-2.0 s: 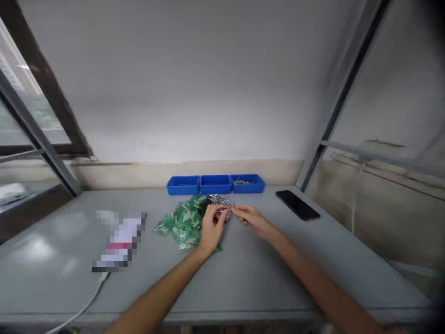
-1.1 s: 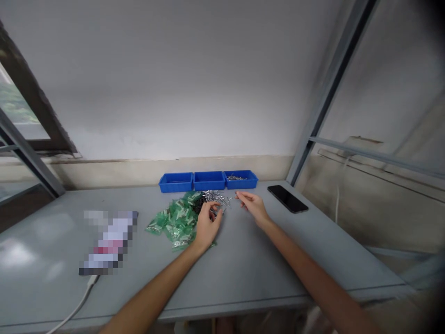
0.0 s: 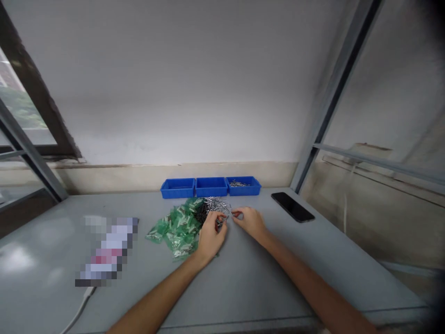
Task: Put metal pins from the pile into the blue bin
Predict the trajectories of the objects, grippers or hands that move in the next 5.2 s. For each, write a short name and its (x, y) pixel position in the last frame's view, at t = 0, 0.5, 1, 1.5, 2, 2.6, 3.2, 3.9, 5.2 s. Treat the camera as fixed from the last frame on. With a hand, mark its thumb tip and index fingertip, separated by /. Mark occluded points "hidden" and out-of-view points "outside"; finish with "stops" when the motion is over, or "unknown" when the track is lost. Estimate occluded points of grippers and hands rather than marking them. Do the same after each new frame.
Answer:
silver metal pin: hidden hidden hidden (229, 220) (228, 217) (223, 215) (225, 214) (223, 209) (239, 208)
left hand: (223, 224)/(226, 218) (230, 229)/(234, 225) (227, 224)/(231, 224) (226, 224)/(230, 223) (224, 221)/(227, 220) (225, 216)/(227, 215) (226, 219)/(226, 219) (220, 213)/(220, 211) (233, 228)/(231, 229)
right hand: (234, 217)/(231, 213) (229, 218)/(227, 216) (229, 219)/(227, 215) (228, 219)/(226, 213) (230, 218)/(226, 210) (226, 214)/(224, 203) (228, 208)/(223, 208) (230, 205)/(224, 207) (239, 201)/(238, 201)

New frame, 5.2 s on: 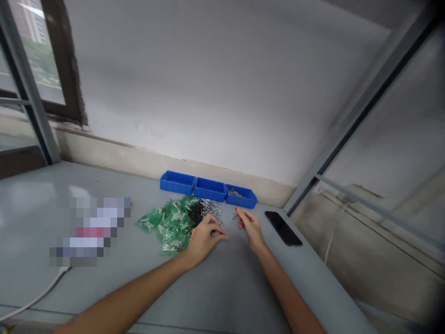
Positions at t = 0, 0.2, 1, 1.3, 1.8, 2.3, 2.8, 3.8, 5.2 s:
silver metal pin: (235, 216) (236, 216) (247, 204) (238, 207) hidden hidden hidden hidden hidden
left hand: (227, 235)/(225, 235) (229, 244)/(237, 247) (244, 283)/(232, 274) (238, 273)/(229, 268) (229, 251)/(223, 253) (226, 249)/(222, 252) (227, 241)/(225, 243) (226, 237)/(225, 235) (225, 239)/(228, 236)
right hand: (238, 210)/(235, 210) (238, 210)/(236, 211) (250, 196)/(247, 198) (236, 200)/(235, 199) (229, 230)/(224, 230) (233, 240)/(224, 235) (230, 244)/(229, 242) (226, 241)/(225, 243) (232, 233)/(229, 235)

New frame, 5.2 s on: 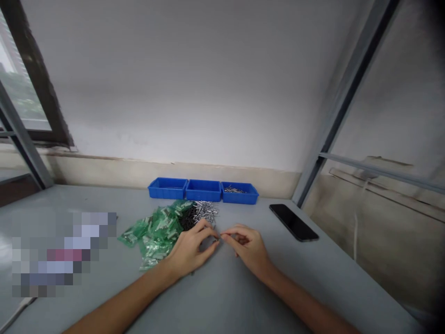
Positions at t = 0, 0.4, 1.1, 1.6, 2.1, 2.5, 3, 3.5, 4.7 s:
silver metal pin: (219, 237) (217, 238) (231, 215) (239, 199) hidden hidden hidden hidden hidden
silver metal pin: hidden hidden hidden hidden hidden hidden (216, 235) (221, 224) (214, 227)
left hand: (216, 242)/(219, 239) (215, 238)/(217, 236) (218, 242)/(219, 233) (206, 227)/(211, 227) (203, 222)/(203, 224) (217, 247)/(220, 247) (213, 235)/(216, 235) (216, 232)/(213, 232) (212, 229)/(214, 227)
right hand: (222, 234)/(221, 237) (219, 241)/(217, 243) (238, 213)/(235, 212) (242, 195)/(240, 193) (217, 240)/(211, 228) (216, 246)/(209, 238) (219, 238)/(217, 238) (228, 226)/(225, 224) (219, 231)/(218, 228)

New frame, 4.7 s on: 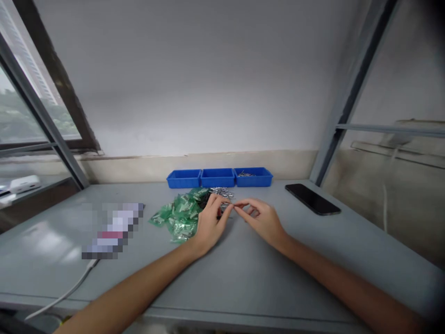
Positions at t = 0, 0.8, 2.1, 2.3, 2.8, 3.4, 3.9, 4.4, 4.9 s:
silver metal pin: (232, 205) (253, 196) hidden hidden hidden hidden hidden hidden hidden
silver metal pin: hidden hidden (231, 215) (230, 214) (233, 211) (231, 201) (232, 202) (234, 202) (238, 201)
left hand: (231, 206)/(232, 205) (236, 217)/(238, 218) (229, 211)/(226, 213) (229, 210)/(229, 213) (229, 209)/(226, 212) (227, 201)/(228, 202) (229, 203)/(229, 204) (233, 206)/(232, 208) (235, 212)/(234, 212)
right hand: (237, 207)/(236, 206) (255, 191)/(252, 191) (232, 216)/(230, 216) (232, 216)/(230, 216) (234, 211)/(234, 211) (237, 203)/(235, 204) (237, 204)/(235, 203) (238, 202)/(237, 199) (243, 197)/(243, 197)

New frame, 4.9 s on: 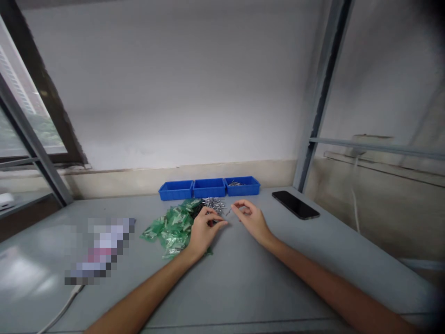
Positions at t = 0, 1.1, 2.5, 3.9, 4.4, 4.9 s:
silver metal pin: (229, 211) (244, 195) hidden hidden hidden hidden
silver metal pin: hidden hidden hidden (225, 216) (223, 212) (226, 207)
left hand: (226, 221)/(225, 221) (229, 226)/(225, 234) (227, 220)/(227, 222) (226, 218)/(223, 220) (223, 216)/(222, 217) (224, 216)/(217, 220)
right hand: (233, 206)/(233, 206) (244, 191)/(243, 193) (223, 220)/(219, 216) (224, 216)/(221, 214) (226, 209)/(222, 207) (227, 205)/(224, 201)

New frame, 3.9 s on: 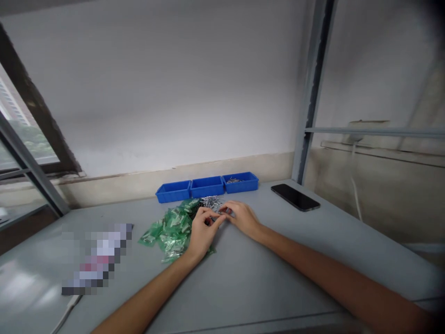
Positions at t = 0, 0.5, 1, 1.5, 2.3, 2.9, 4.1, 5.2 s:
silver metal pin: (224, 214) (223, 210) (224, 205) (218, 204) (214, 206) (214, 216) (246, 185) hidden
left hand: (224, 216)/(222, 219) (221, 214)/(221, 215) (222, 215)/(216, 219) (217, 209)/(210, 204) (214, 208)/(212, 205) (213, 208)/(213, 210) (227, 226)/(233, 227) (234, 235)/(242, 234)
right hand: (223, 214)/(220, 212) (225, 207)/(221, 205) (226, 202)/(223, 198) (224, 199)/(221, 198) (219, 208)/(214, 208) (211, 220)/(212, 223) (245, 180)/(245, 179) (228, 229)/(219, 220)

